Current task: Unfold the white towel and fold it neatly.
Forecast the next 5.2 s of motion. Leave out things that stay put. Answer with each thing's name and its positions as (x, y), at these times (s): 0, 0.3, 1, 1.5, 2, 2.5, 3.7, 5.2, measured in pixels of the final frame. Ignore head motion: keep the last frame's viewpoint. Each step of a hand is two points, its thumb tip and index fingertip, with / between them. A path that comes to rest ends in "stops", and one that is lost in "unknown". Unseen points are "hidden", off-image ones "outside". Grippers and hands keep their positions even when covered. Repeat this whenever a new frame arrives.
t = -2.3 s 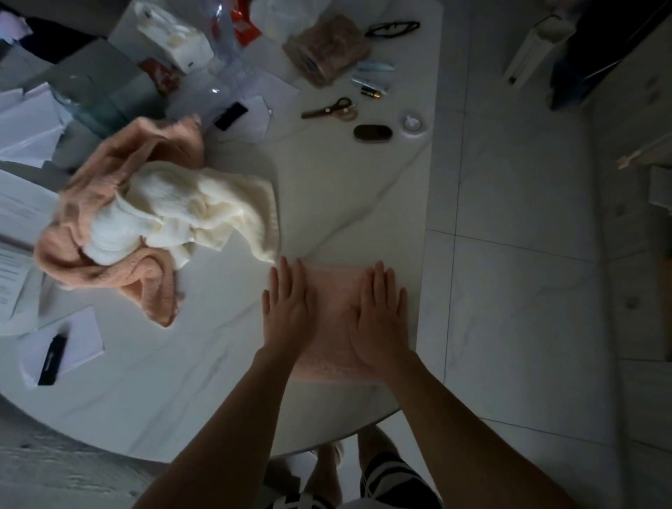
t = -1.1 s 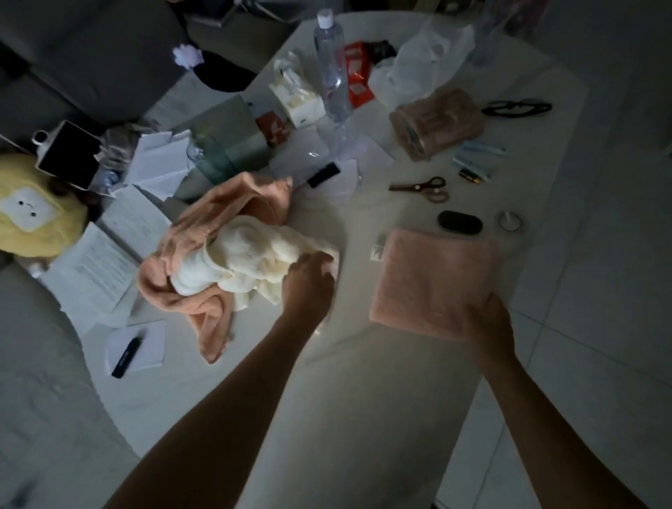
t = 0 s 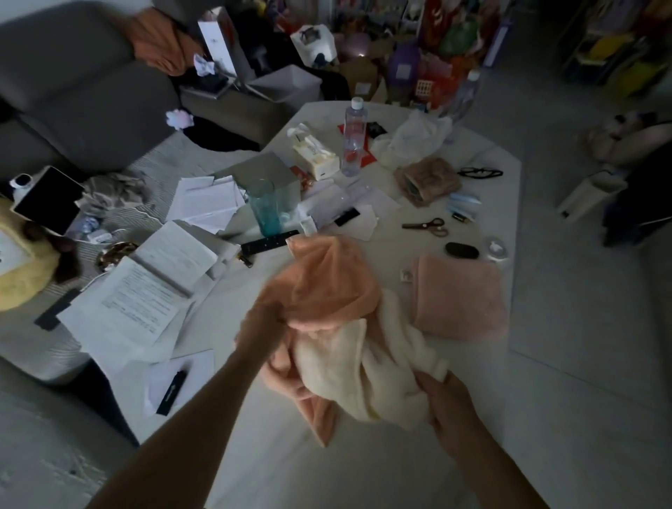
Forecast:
white towel: (370, 365) (394, 358) (399, 388) (413, 412) (432, 434) (422, 430) (393, 406) (395, 424)
peach-pink towel: (320, 299) (267, 304) (275, 307) stops
left hand: (276, 318)/(285, 313) (226, 295)/(219, 272) (340, 434)/(323, 399) (379, 412)/(347, 401) (373, 381)/(366, 384) (361, 425)/(373, 417) (341, 442)/(343, 436) (337, 334)/(337, 323)
right hand: (412, 377)/(411, 362) (443, 366)/(448, 349) (456, 363)/(458, 346) (483, 394)/(479, 411) (470, 372)/(467, 347) (469, 396)/(471, 411) (447, 396)/(452, 388) (451, 412)/(443, 387)

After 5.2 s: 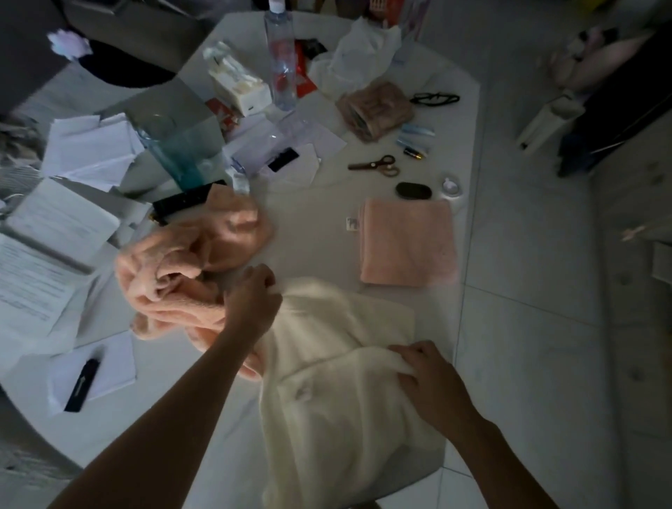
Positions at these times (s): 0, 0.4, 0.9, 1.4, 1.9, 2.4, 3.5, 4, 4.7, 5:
white towel: (338, 388) (343, 380) (343, 392) (357, 372) (352, 372) (350, 373) (401, 436) (384, 473) (390, 454) (390, 437)
left hand: (274, 298)/(272, 286) (332, 366)/(330, 345) (267, 423)/(280, 401) (273, 295)/(264, 289) (266, 377)/(246, 361) (259, 453)/(239, 442) (136, 428)/(120, 439) outside outside (207, 460)/(203, 462)
right hand: (398, 368)/(391, 342) (422, 359)/(447, 347) (456, 410)/(461, 402) (434, 318)/(436, 316) (450, 391)/(454, 387) (443, 446)/(448, 438) (585, 319)/(612, 323) (518, 407)/(524, 397) (530, 439)/(532, 414) (543, 362)/(547, 338)

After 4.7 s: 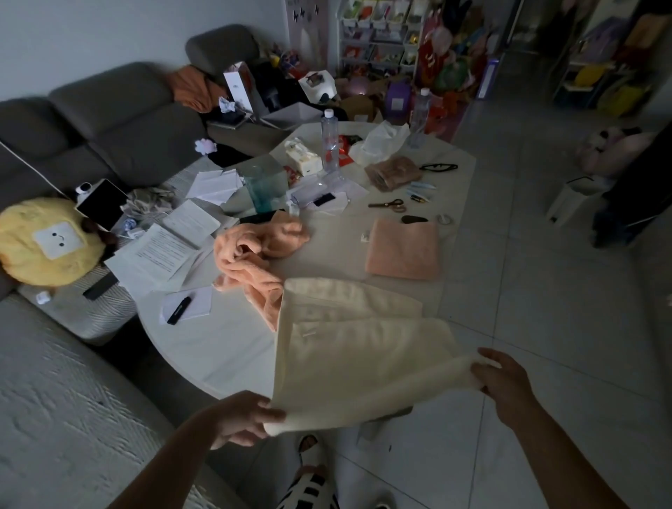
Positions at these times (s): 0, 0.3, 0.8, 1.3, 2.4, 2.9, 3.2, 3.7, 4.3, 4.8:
white towel: (362, 357) (356, 318) (351, 289) (347, 364) (345, 343) (346, 348) (346, 352) (342, 341) (338, 245) (341, 261)
left hand: (284, 418)/(276, 414) (249, 312)/(246, 322) (233, 296)/(239, 285) (262, 386)/(259, 368) (295, 276)/(300, 272) (302, 285)/(300, 282) (301, 293)/(301, 283) (281, 282)/(280, 276) (229, 217)/(230, 213) (232, 231)/(239, 229)
right hand: (473, 366)/(477, 350) (457, 280)/(458, 264) (454, 288)/(446, 275) (430, 382)/(432, 369) (429, 329)/(427, 326) (420, 316)/(421, 305) (416, 320)/(418, 318) (414, 295)/(420, 291) (444, 187)/(450, 188) (446, 228)/(450, 226)

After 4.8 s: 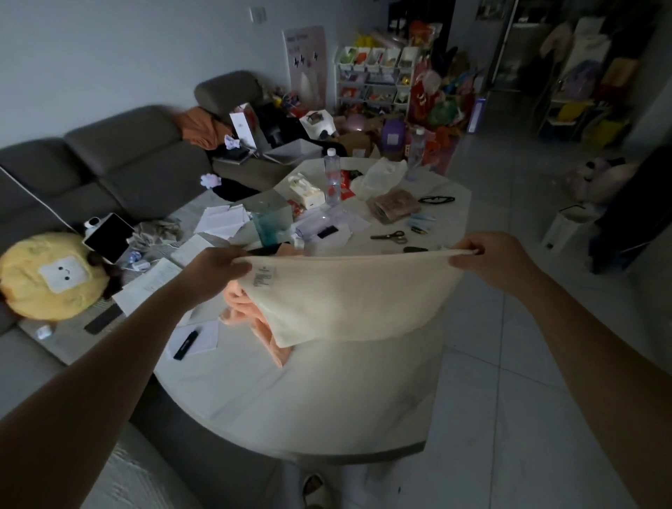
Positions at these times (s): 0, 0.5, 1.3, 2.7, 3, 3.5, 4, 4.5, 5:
white towel: (352, 296) (356, 388) (351, 366) (346, 376) (353, 374) (350, 377) (347, 379) (341, 382) (344, 401)
left hand: (247, 268)/(254, 265) (250, 409)/(259, 403) (286, 340)/(278, 334) (294, 353)/(295, 335) (306, 354)/(314, 329) (302, 359)/(296, 344) (312, 384)/(300, 380) (292, 410)/(291, 409) (293, 455)/(282, 426)
right hand: (452, 263)/(456, 261) (458, 388)/(460, 389) (415, 345)/(434, 326) (388, 367)/(407, 341) (409, 360)/(426, 333) (406, 373)/(436, 357) (408, 320)/(414, 314) (348, 437)/(350, 403) (374, 498)/(352, 468)

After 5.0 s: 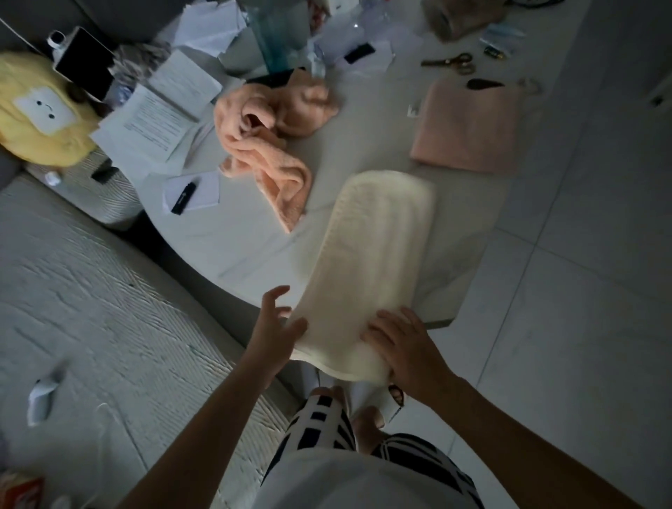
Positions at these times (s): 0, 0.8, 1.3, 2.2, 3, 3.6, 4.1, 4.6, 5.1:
white towel: (365, 273) (393, 236) (388, 225) (378, 223) (381, 217) (381, 239) (379, 223) (424, 101) (487, 86)
left hand: (304, 322)/(292, 293) (356, 236)/(352, 225) (361, 195)/(364, 192) (372, 191)/(364, 200) (382, 239)/(381, 219) (366, 225)/(368, 202) (333, 233)/(336, 248) (371, 110)/(379, 126) (437, 106)/(422, 95)
right hand: (389, 365)/(369, 338) (430, 246)/(437, 222) (423, 207)/(423, 201) (406, 210)/(412, 203) (390, 225)/(400, 200) (398, 238)/(426, 212) (420, 230)/(413, 242) (462, 127)/(459, 131) (510, 118)/(539, 103)

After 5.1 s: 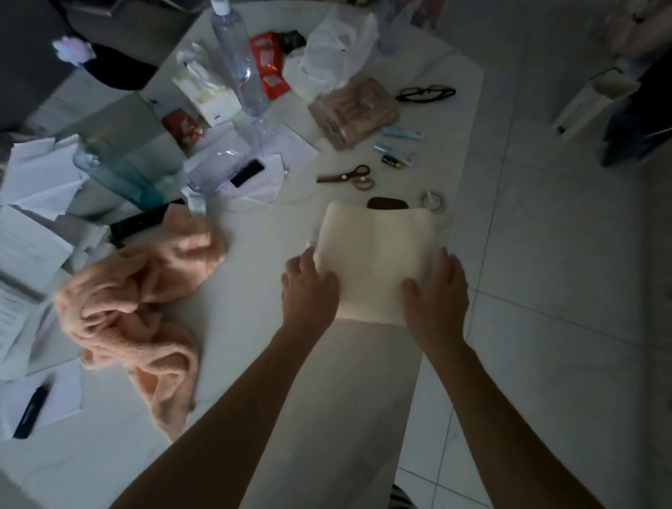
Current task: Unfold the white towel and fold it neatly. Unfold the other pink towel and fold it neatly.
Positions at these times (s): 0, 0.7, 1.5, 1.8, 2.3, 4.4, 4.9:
peach-pink towel: (136, 304) (136, 304) (211, 361) (224, 375) (239, 390) (234, 367) (280, 378)
left hand: (329, 270)/(312, 249) (248, 266)/(240, 240) (179, 431)/(176, 397) (203, 410)/(159, 338) (149, 419)/(175, 418) (178, 417)/(192, 405) (199, 300)/(189, 289)
right hand: (409, 281)/(439, 255) (354, 303)/(358, 265) (200, 404)/(213, 389) (227, 413)/(223, 390) (274, 404)/(275, 402) (173, 366)/(181, 372) unknown

